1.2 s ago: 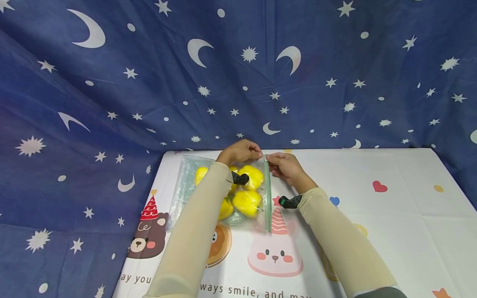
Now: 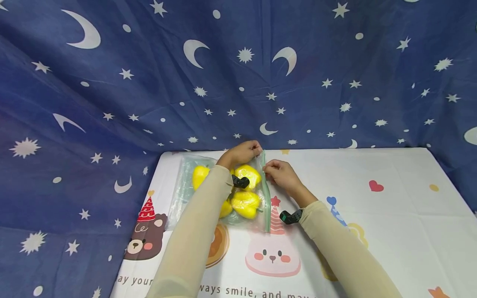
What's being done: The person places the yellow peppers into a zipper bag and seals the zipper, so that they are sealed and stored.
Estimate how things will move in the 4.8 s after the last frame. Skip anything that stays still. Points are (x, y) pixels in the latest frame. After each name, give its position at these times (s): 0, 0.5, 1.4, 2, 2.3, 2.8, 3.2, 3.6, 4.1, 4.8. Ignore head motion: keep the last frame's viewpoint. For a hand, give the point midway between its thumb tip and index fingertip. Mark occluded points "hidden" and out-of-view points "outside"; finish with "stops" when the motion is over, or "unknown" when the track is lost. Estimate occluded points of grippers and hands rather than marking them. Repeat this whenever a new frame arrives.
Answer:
left hand: (261, 153) (260, 158) (260, 156) (255, 149) (255, 147) (253, 144) (252, 143) (253, 145) (254, 146) (250, 149)
right hand: (262, 169) (259, 170) (262, 181) (262, 195) (263, 199) (265, 208) (265, 217) (266, 220) (262, 203) (266, 184)

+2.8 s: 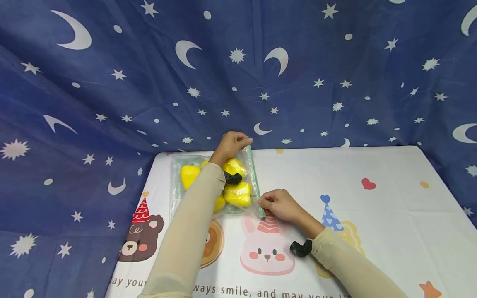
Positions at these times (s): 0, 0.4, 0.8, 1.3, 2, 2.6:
clear zipper bag of yellow peppers: (215, 185) (214, 184) (214, 185) (215, 185) (221, 185) (237, 190)
left hand: (247, 144) (246, 143) (248, 145) (248, 146) (244, 149) (222, 162)
right hand: (260, 207) (259, 217) (260, 219) (257, 203) (261, 184) (281, 189)

